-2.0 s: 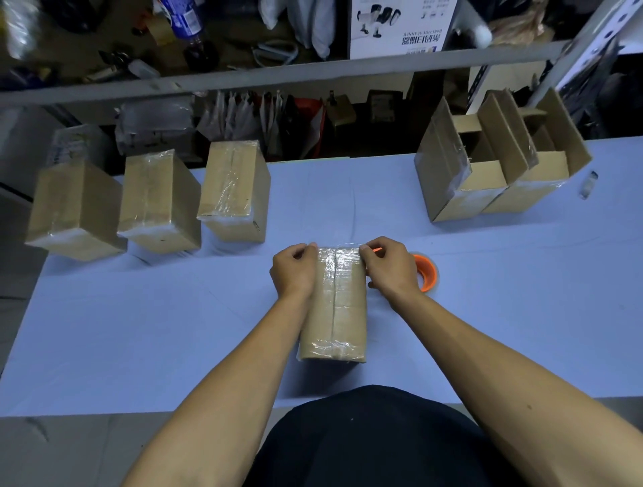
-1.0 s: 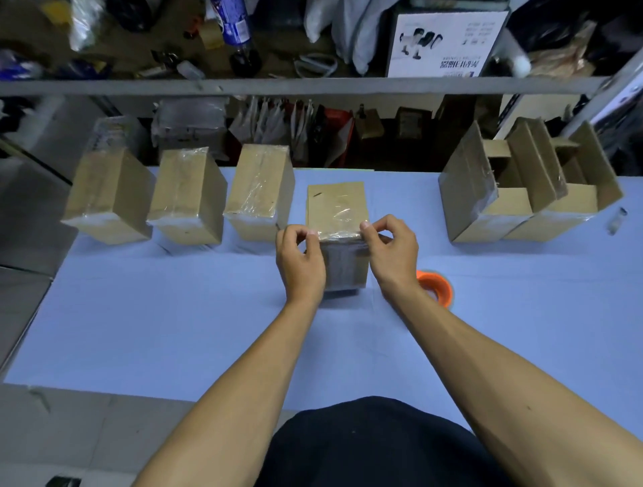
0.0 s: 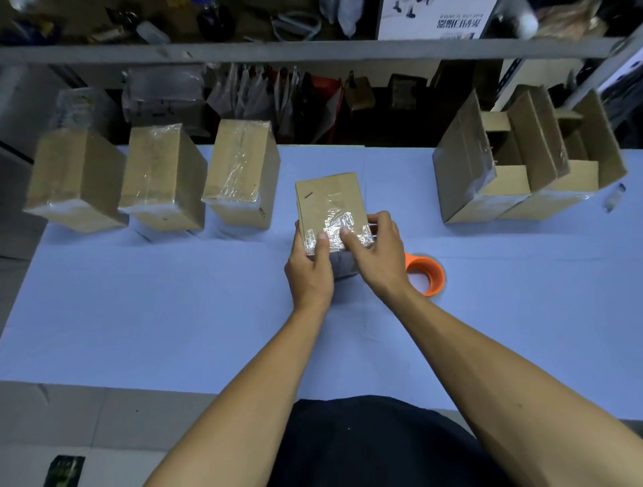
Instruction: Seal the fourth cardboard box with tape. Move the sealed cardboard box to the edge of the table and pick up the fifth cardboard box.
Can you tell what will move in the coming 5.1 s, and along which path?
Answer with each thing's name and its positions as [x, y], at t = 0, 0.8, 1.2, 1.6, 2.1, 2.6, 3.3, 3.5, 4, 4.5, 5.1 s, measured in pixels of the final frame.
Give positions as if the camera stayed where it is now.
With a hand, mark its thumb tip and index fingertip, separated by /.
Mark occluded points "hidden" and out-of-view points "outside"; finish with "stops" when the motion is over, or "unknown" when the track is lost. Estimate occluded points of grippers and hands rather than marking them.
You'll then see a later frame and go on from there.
small brown cardboard box: [334, 223] [327, 251] [324, 270] [322, 227] [314, 172] stops
small brown cardboard box: [485, 163] [485, 163] [485, 163] [485, 163] [485, 163] [485, 163] [484, 163] [480, 173] [460, 196] [473, 180] [384, 223]
left hand: [320, 234]/[309, 220] [312, 208]/[317, 206] [319, 252]/[315, 240] [322, 216]/[303, 201] [313, 161]/[303, 153] [386, 162]/[386, 120] [508, 178]/[505, 150] [478, 183]/[492, 161] [478, 175]/[448, 179] [502, 185]/[480, 173] [389, 251]/[380, 226]
right hand: [344, 229]/[359, 222] [350, 216]/[349, 202] [337, 254]/[338, 235] [328, 215]/[348, 201] [322, 158]/[339, 149] [420, 178]/[436, 141] [536, 195]/[543, 167] [545, 189]/[546, 167] [512, 190]/[497, 196] [511, 188]/[498, 184] [396, 250]/[420, 223]

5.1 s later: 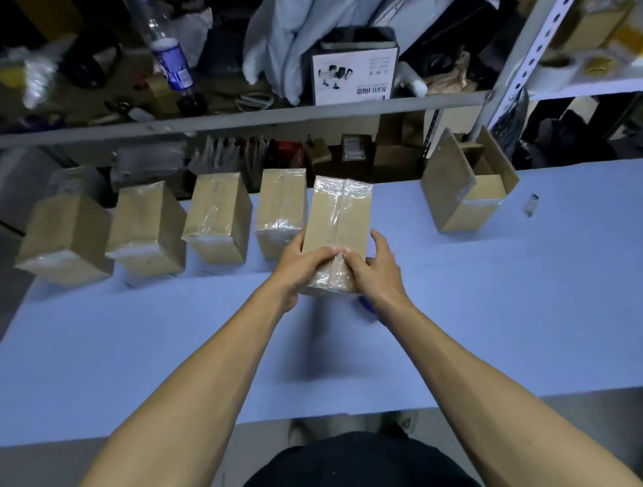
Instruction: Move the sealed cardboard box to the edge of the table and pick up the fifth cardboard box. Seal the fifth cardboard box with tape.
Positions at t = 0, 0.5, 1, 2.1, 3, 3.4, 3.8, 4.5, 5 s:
small brown cardboard box: [337, 235] [294, 298] [296, 322] [303, 305] [313, 296] [313, 296] [313, 296] [315, 293] [320, 292]
orange and blue tape dispenser: [367, 305] [367, 305] [367, 305] [365, 265] [325, 253] [319, 257] [309, 261] [322, 265] [324, 262]
left hand: [338, 251]/[330, 234] [290, 305]/[288, 288] [292, 328]/[298, 306] [308, 338]/[300, 288] [269, 247]/[277, 249] [284, 255]/[285, 255] [257, 271]/[260, 272] [262, 285]/[269, 284] [275, 283]/[277, 301]
right hand: [343, 248]/[362, 228] [279, 313]/[317, 294] [320, 294]/[346, 288] [368, 282]/[363, 256] [334, 267]/[326, 244] [323, 268]/[312, 243] [312, 269]/[296, 240] [321, 272]/[305, 245] [320, 268]/[307, 239]

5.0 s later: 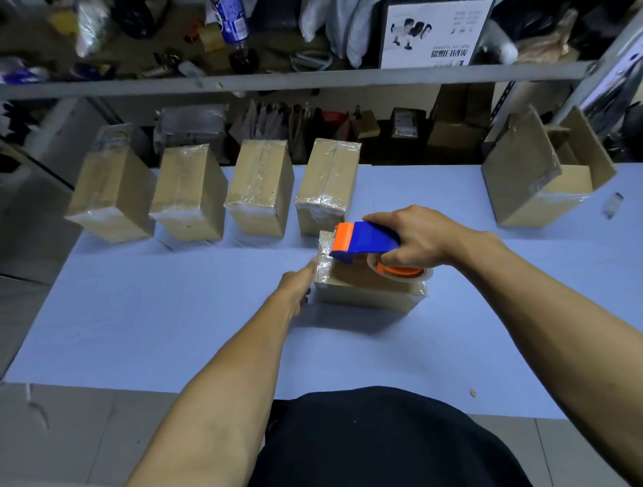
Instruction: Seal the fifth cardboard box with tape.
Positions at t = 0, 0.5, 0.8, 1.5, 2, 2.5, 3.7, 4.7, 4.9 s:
small brown cardboard box: [367, 277] [371, 277] [371, 276] [370, 275] [372, 271] [379, 273] [378, 268] stops
orange and blue tape dispenser: [375, 246] [375, 247] [385, 251] [410, 259] [457, 273] [471, 280] [485, 293] [495, 301] [498, 302]
left hand: [317, 261]/[317, 280] [323, 234]/[333, 254] [325, 235]/[327, 258] [328, 233]/[330, 255] [330, 232]/[333, 250] [372, 259]/[350, 222] [426, 310]/[425, 245] [424, 308]/[435, 261] [423, 309]/[435, 262]
right hand: [375, 252]/[361, 218] [366, 253]/[355, 211] [386, 254]/[369, 212] [416, 263]/[393, 221] [463, 282]/[439, 238] [469, 289]/[452, 246] [471, 306]/[468, 262] [481, 311]/[481, 270] [485, 315]/[486, 272]

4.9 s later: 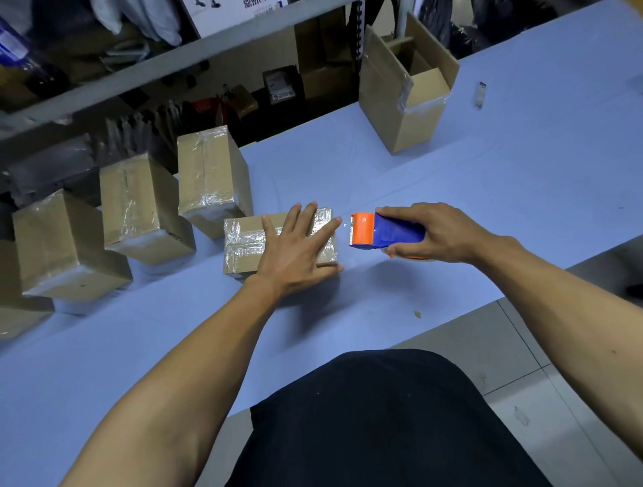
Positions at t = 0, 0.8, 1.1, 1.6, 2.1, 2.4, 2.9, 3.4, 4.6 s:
small brown cardboard box: [280, 245] [280, 245] [279, 245] [285, 261] [291, 308] [302, 306] [303, 314] [303, 311] [306, 291]
orange and blue tape dispenser: [390, 231] [355, 230] [346, 229] [355, 228] [375, 229] [365, 227] [365, 232] [365, 232] [296, 176]
left hand: [341, 264]/[335, 216] [339, 262]/[333, 215] [336, 262]/[328, 215] [339, 255]/[330, 218] [304, 256]/[297, 239] [304, 249]/[294, 245] [283, 253]/[289, 258] [283, 256]/[284, 264] [287, 228]/[267, 215]
right hand: [390, 246]/[378, 206] [357, 236]/[357, 221] [354, 226]/[351, 220] [348, 241]/[356, 218] [364, 258]/[353, 226] [363, 251]/[361, 235] [285, 254]/[280, 256] [285, 263]/[299, 263] [312, 200]/[317, 162]

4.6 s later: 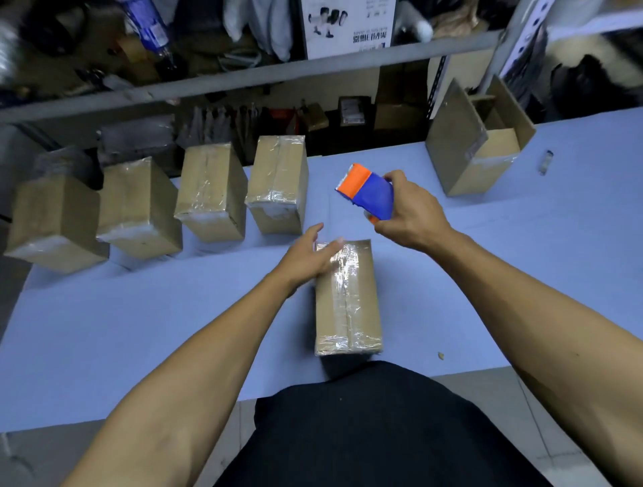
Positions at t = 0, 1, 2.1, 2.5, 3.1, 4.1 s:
orange and blue tape dispenser: [370, 194] [364, 207] [391, 233] [393, 235] [392, 238] [413, 258]
left hand: [343, 238]/[324, 222] [328, 210]/[333, 203] [291, 236]/[288, 240] [309, 248]/[306, 250] [360, 252]/[341, 220] [366, 279]/[357, 231]
right hand: [372, 218]/[386, 186] [365, 228]/[374, 193] [396, 247]/[397, 222] [399, 251]/[399, 226] [395, 257]/[404, 232] [409, 276]/[419, 254]

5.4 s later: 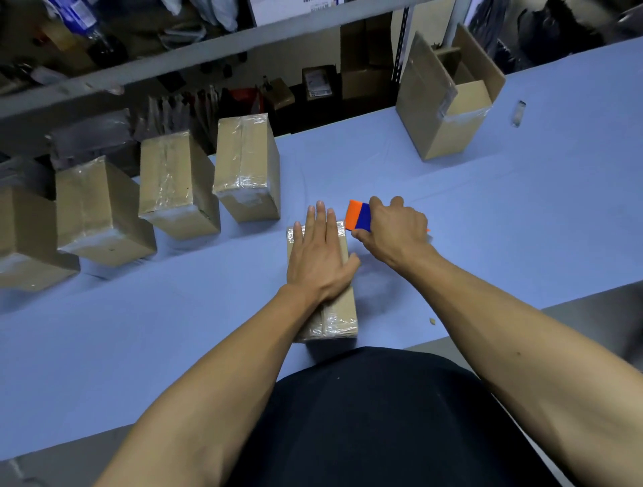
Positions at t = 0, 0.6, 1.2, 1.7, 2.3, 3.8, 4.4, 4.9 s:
small brown cardboard box: [321, 283] [313, 280] [319, 288] [291, 221] [292, 228] [297, 252] [309, 260] [308, 256]
orange and blue tape dispenser: [366, 218] [365, 218] [385, 232] [385, 232] [385, 232] [385, 232] [385, 232] [372, 224]
left hand: [352, 252]/[328, 208] [288, 232]/[275, 227] [286, 223]/[290, 234] [262, 200]/[252, 197] [273, 209]/[282, 201] [272, 252]/[236, 228] [312, 268]/[308, 227] [326, 267]/[313, 232]
right hand: [357, 229]/[377, 210] [370, 234]/[369, 222] [322, 219]/[328, 229] [312, 183]/[320, 192] [311, 194]/[311, 176] [331, 228]/[347, 204] [323, 229]/[345, 199] [369, 247]/[373, 221]

